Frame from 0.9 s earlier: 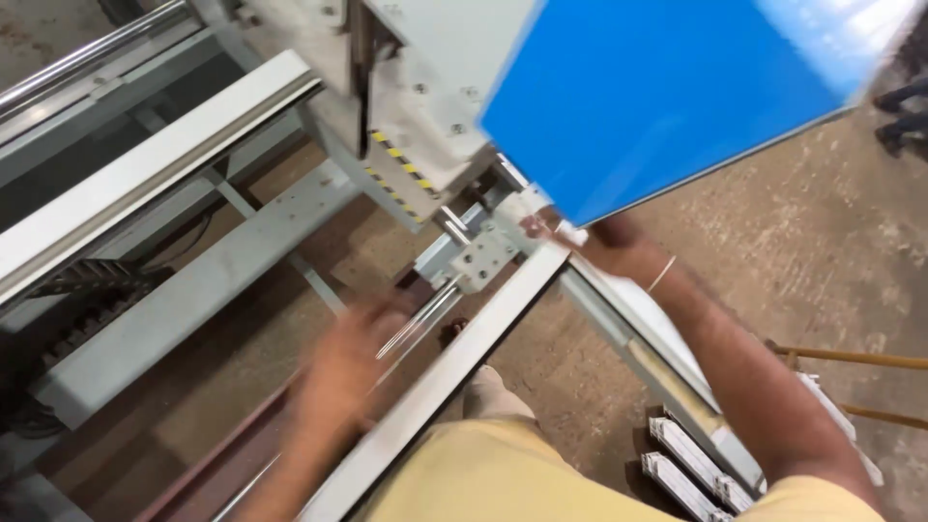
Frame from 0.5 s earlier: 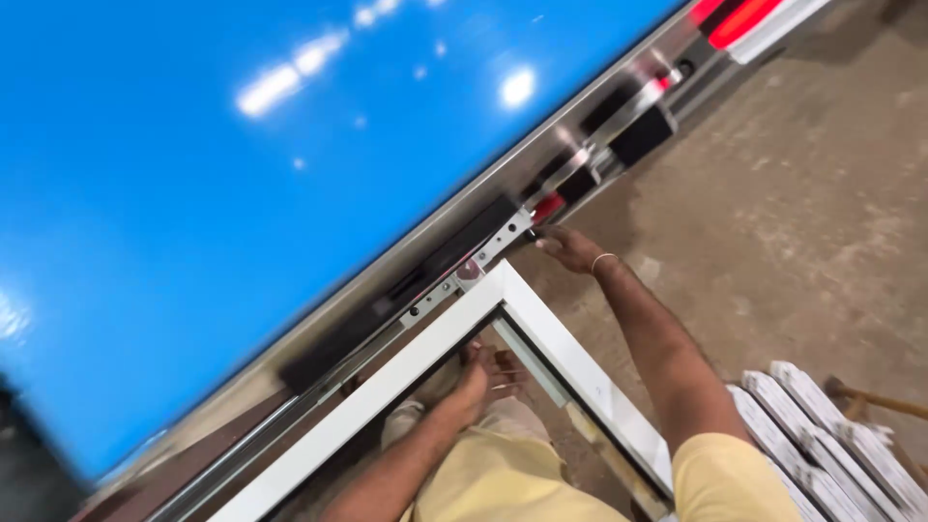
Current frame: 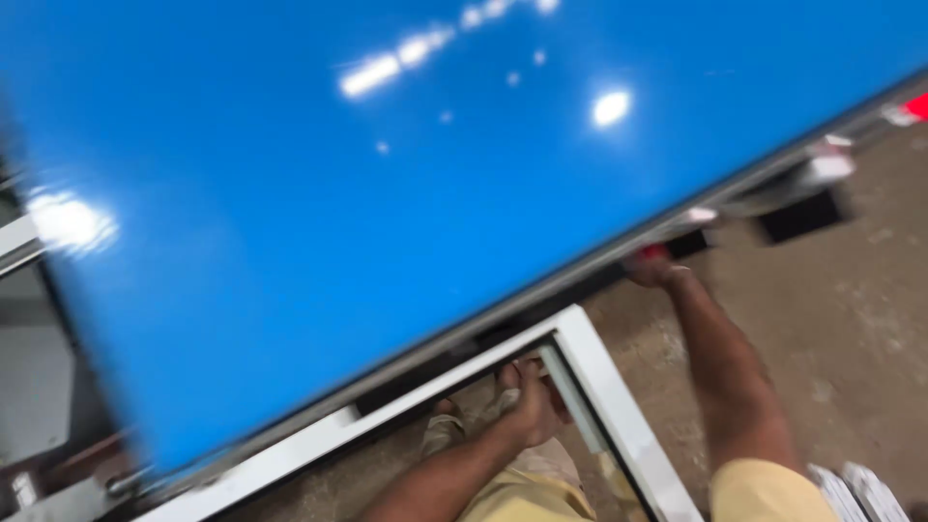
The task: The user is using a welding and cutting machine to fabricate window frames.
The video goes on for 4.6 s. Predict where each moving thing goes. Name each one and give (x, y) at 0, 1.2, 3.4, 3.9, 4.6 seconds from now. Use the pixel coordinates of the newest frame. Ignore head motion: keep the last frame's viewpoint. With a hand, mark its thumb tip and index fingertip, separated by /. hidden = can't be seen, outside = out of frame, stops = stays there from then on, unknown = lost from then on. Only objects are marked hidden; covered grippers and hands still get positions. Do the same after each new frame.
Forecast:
white U-shaped window frame: (341, 431) (341, 431) (376, 519) outside outside
left hand: (535, 357)/(583, 369) (553, 363)/(566, 367) outside outside outside
right hand: (656, 231)/(621, 245) (612, 271)/(616, 260) unknown

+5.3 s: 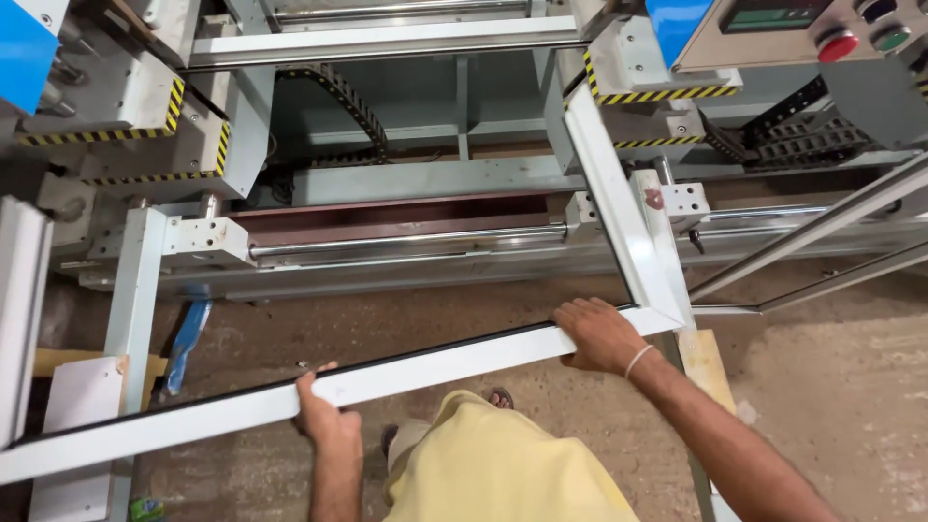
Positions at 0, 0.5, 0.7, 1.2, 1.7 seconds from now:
white U-shaped window frame: (348, 386) (425, 364) (425, 358) (414, 359) (421, 354)
left hand: (311, 373)/(314, 371) (379, 356)/(382, 360) (381, 353)/(382, 357) (378, 352)/(389, 352) (380, 347)/(402, 350)
right hand: (566, 360)/(561, 323) (619, 327)/(624, 294) (614, 329)/(615, 295) (609, 323)/(607, 289) (608, 322)/(608, 293)

